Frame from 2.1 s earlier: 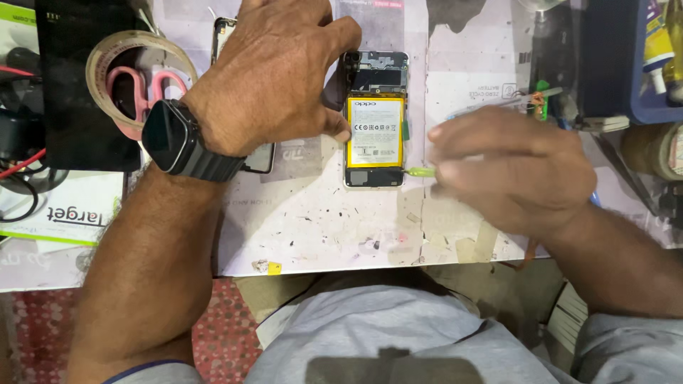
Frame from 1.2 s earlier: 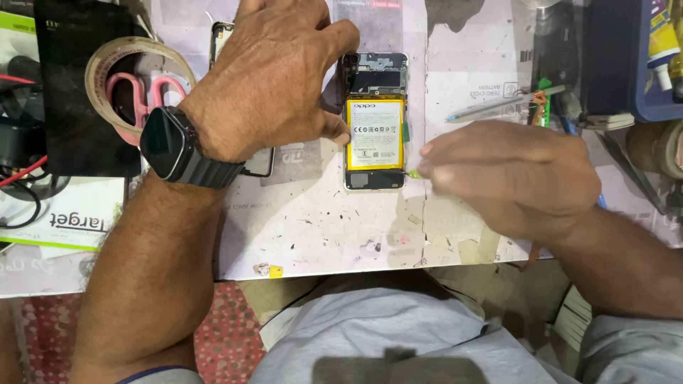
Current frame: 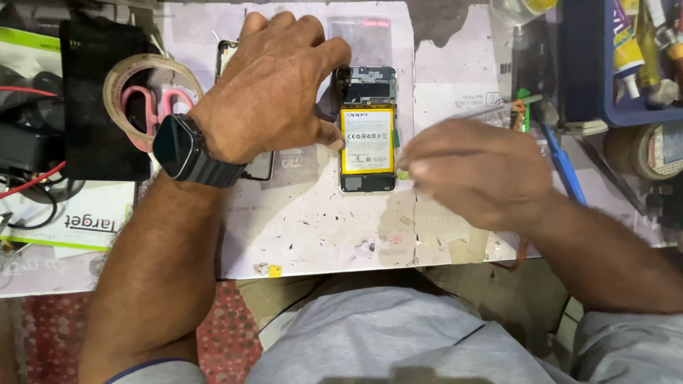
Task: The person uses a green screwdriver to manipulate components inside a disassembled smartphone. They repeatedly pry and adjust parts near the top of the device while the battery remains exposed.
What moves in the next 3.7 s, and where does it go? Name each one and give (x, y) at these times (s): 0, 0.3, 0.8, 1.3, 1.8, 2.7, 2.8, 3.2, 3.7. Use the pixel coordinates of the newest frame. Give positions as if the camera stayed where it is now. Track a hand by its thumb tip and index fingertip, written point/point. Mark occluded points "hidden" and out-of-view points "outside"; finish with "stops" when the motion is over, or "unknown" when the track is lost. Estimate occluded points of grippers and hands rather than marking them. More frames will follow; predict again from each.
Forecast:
green precision screwdriver: (404, 175) (405, 175) (403, 175) (399, 174) (400, 175) (464, 100) (464, 99) (471, 74) (472, 54)
left hand: (333, 146)/(339, 66) (334, 145)/(341, 62) (335, 145)/(342, 63) (334, 144)/(337, 65) (334, 143)/(338, 63) (391, 181)/(383, 173) (392, 178)/(383, 172) (385, 165)/(388, 162) (393, 156)/(393, 152)
right hand: (413, 184)/(414, 167) (411, 183)/(412, 166) (417, 187)/(417, 173) (413, 182)/(413, 171) (407, 185)/(412, 167) (471, 94)/(502, 51) (470, 94)/(499, 53) (476, 68)/(508, 34) (475, 48)/(512, 13)

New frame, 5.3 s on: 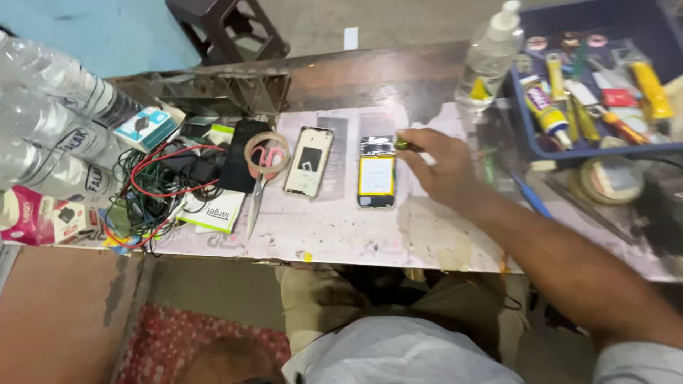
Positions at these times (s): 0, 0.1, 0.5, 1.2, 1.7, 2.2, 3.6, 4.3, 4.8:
green precision screwdriver: (402, 144) (402, 144) (407, 153) (414, 177) (407, 183) (405, 185) hidden (391, 181) (387, 188)
left hand: outside outside (366, 240)/(363, 211) (364, 208)/(383, 142) (368, 204)/(380, 145) (367, 205)/(382, 144) (371, 187)/(385, 138) stops
right hand: (401, 151)/(403, 129) (402, 151)/(401, 130) (404, 150)/(409, 128) (417, 181)/(421, 155) (416, 188)/(418, 160) (411, 193)/(413, 164) (396, 202)/(390, 191) (402, 185)/(390, 171) (395, 203)/(386, 186)

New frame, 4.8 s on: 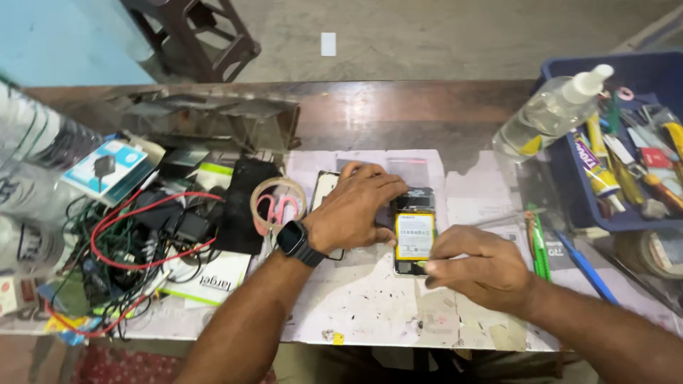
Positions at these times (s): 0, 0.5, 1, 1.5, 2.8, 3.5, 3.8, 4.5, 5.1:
right hand: (430, 280)/(425, 267) (433, 271)/(425, 258) (429, 270)/(422, 255) (430, 265)/(423, 256) (429, 268)/(423, 259) (431, 271)/(421, 262) (432, 270)/(422, 254) (429, 260)/(416, 249) (425, 265)/(414, 253)

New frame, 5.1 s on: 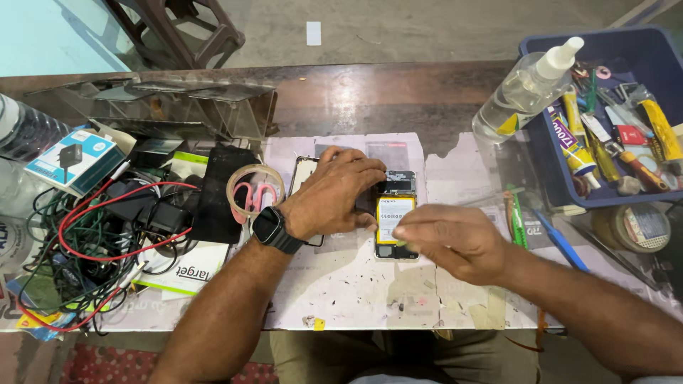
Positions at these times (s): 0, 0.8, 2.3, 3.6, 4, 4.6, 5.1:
green precision screwdriver: (400, 242) hidden (417, 229) (416, 241) (402, 248) (400, 248) (392, 252)
left hand: (367, 227)/(381, 179) (367, 228)/(383, 179) (389, 255)/(392, 245) (368, 227)/(373, 187) (373, 239)/(382, 196) (367, 245)/(381, 196) (367, 244)/(383, 196)
right hand: (411, 247)/(399, 235) (412, 247)/(399, 240) (423, 231)/(424, 210) (422, 245)/(426, 217) (409, 253)/(417, 226) (409, 255)/(412, 228) (404, 267)/(399, 261)

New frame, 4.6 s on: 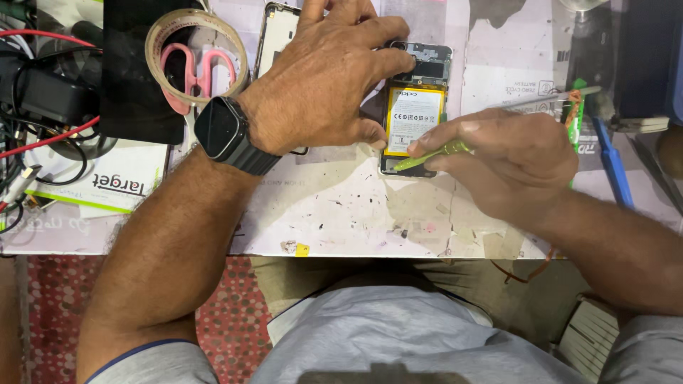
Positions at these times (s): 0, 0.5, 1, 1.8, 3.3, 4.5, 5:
green precision screwdriver: (432, 155) (423, 162) (412, 169) hidden hidden hidden hidden
left hand: (378, 143)/(409, 69) (376, 140)/(410, 69) (388, 139)/(424, 63) (392, 139)/(424, 53) (384, 135)/(419, 56) stops
right hand: (439, 163)/(462, 128) (434, 183)/(431, 175) (430, 171)/(425, 159) (429, 181)/(417, 175) (429, 169)/(413, 167) stops

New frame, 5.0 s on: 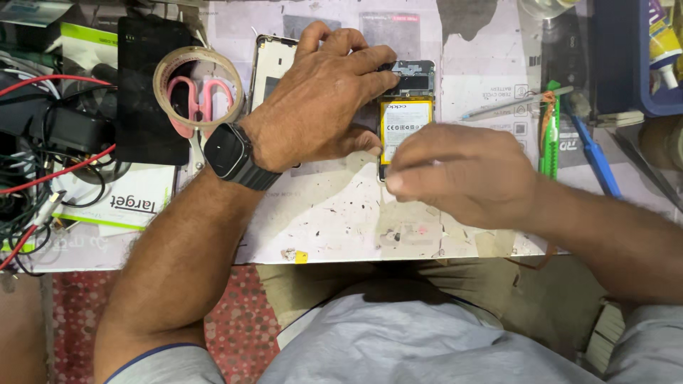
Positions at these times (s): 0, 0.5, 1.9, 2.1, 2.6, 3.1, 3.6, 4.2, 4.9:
green precision screwdriver: hidden hidden hidden (400, 173) (464, 107) (423, 105) (422, 105) (421, 107) (426, 95)
left hand: (368, 153)/(396, 82) (368, 154)/(395, 83) (369, 157)/(394, 83) (364, 143)/(397, 97) (380, 181)/(382, 171) (382, 185)/(380, 177) (386, 185)/(378, 181) (389, 182)/(382, 180) (278, 118)/(277, 117)
right hand: (406, 184)/(391, 181) (404, 182)/(392, 175) (408, 178)/(394, 169) (418, 163)/(399, 146) (470, 104)/(497, 62) (427, 82)/(425, 46) (423, 89)/(422, 54) (422, 91)/(421, 56) (428, 78)/(428, 38)

